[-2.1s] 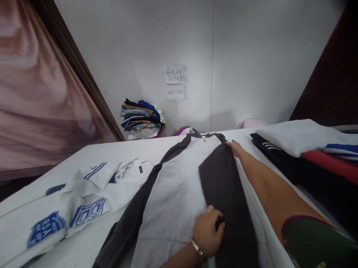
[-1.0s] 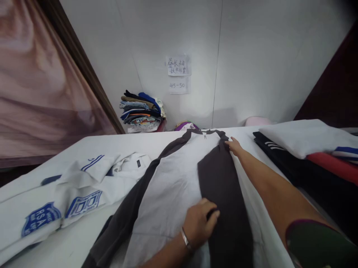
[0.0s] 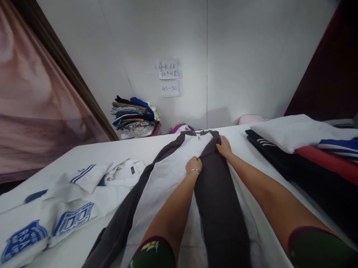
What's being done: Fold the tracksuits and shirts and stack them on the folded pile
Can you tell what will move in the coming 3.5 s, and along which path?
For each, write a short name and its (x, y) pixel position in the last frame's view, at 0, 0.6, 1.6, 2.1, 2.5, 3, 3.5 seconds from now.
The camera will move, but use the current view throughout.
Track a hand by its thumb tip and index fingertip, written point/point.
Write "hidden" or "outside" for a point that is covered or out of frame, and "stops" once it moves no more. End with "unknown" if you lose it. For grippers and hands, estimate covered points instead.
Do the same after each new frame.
white hoodie with dark grey sleeves: (196, 194) (195, 192) (189, 197) (185, 199) (185, 195) (182, 203) (182, 200)
left hand: (198, 159)/(198, 161) (199, 159)/(198, 161) (226, 250)/(223, 226) outside/(231, 243) outside/(231, 253) (120, 221)/(120, 217) (106, 207)/(105, 207)
right hand: (216, 146)/(218, 136) (206, 167)/(206, 158) outside/(230, 239) (249, 261)/(237, 251) outside/(240, 257) (236, 256)/(227, 228) (232, 253)/(226, 226)

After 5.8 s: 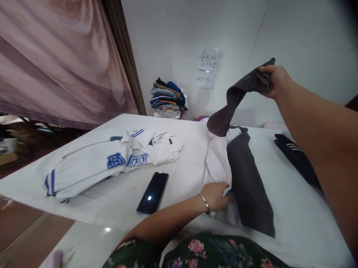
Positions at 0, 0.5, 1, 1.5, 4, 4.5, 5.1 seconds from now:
white hoodie with dark grey sleeves: (230, 167) (236, 167) (235, 168) (235, 168) (213, 164) (217, 162) (223, 160)
left hand: (228, 199)/(229, 187) (232, 199)/(232, 189) (240, 210)/(233, 200) (207, 179)/(203, 177) unknown
right hand: (274, 74)/(262, 82) (279, 92)/(272, 97) (228, 186)/(218, 168) (238, 182)/(231, 174) (310, 183)/(306, 184) (305, 153)/(304, 149) (321, 142)/(340, 138)

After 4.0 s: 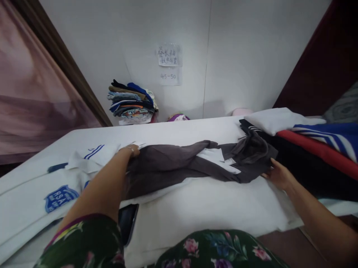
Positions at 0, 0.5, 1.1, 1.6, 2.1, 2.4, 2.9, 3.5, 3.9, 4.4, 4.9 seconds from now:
white hoodie with dark grey sleeves: (190, 164) (191, 162) (197, 158) (198, 160) (206, 172) (207, 173) (207, 175) (207, 172) (206, 173) (201, 175) (199, 178)
right hand: (268, 159)/(265, 160) (260, 134)/(259, 131) (269, 122)/(280, 116) (249, 167)/(237, 156) (272, 177)/(258, 171) (265, 188)/(251, 175) (240, 196)/(231, 186) (225, 175)/(225, 171) (224, 174)/(225, 171) (234, 152)/(229, 151) (222, 138)/(219, 137)

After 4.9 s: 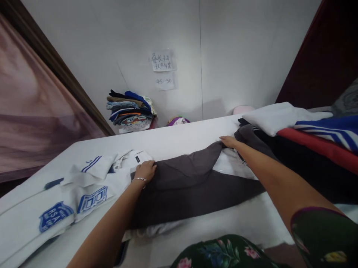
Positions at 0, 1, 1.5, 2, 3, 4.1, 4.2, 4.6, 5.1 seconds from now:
white hoodie with dark grey sleeves: (199, 185) (197, 189) (198, 188) (197, 187) (196, 185) (202, 179) stops
left hand: (155, 165)/(155, 162) (151, 176)/(153, 174) (146, 199)/(146, 201) (142, 186)/(144, 184) (150, 168)/(146, 161) (204, 187)/(200, 177) (202, 183)/(201, 177) (196, 175)/(198, 173) (194, 183)/(198, 180)
right hand: (220, 141)/(218, 139) (236, 154)/(228, 151) (234, 153)/(225, 150) (235, 150)/(233, 151) (233, 144)/(229, 145) (232, 153)/(226, 149) (231, 153)/(226, 149) (230, 150)/(229, 151) (232, 154)/(232, 157)

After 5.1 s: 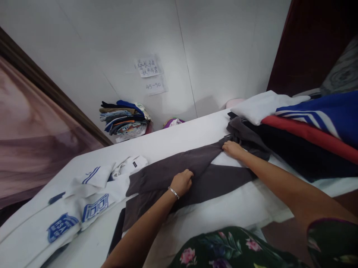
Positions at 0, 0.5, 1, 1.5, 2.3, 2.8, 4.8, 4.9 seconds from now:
left hand: (189, 180)/(193, 177) (192, 170)/(189, 161) (193, 171)/(190, 162) (195, 172)/(191, 163) (143, 174)/(137, 174) (136, 175)/(135, 179) unknown
right hand: (224, 148)/(224, 151) (215, 147)/(217, 140) (218, 148)/(222, 142) (197, 164)/(197, 158) (198, 163)/(197, 158) (199, 162)/(198, 157) (235, 165)/(239, 166) (236, 165)/(239, 166)

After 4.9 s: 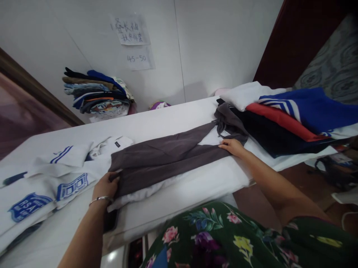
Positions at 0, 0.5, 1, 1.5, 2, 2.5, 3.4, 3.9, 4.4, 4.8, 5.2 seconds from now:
left hand: (118, 178)/(118, 175) (129, 169)/(129, 165) (161, 159)/(161, 157) (155, 148)/(154, 146) (168, 154)/(162, 151) (188, 160)/(189, 155) (193, 143)/(194, 145) (199, 157)/(197, 153) (192, 150)/(193, 152) (192, 151)/(192, 151) (192, 163)/(192, 163)
right hand: (219, 146)/(222, 147) (218, 145)/(217, 145) (201, 149)/(200, 148) (203, 150)/(201, 150) (202, 149)/(201, 149) (220, 145)/(218, 142) (233, 138)/(231, 140) (231, 140)/(230, 141) (229, 150)/(228, 140) (224, 150)/(218, 139) (230, 145)/(226, 139)

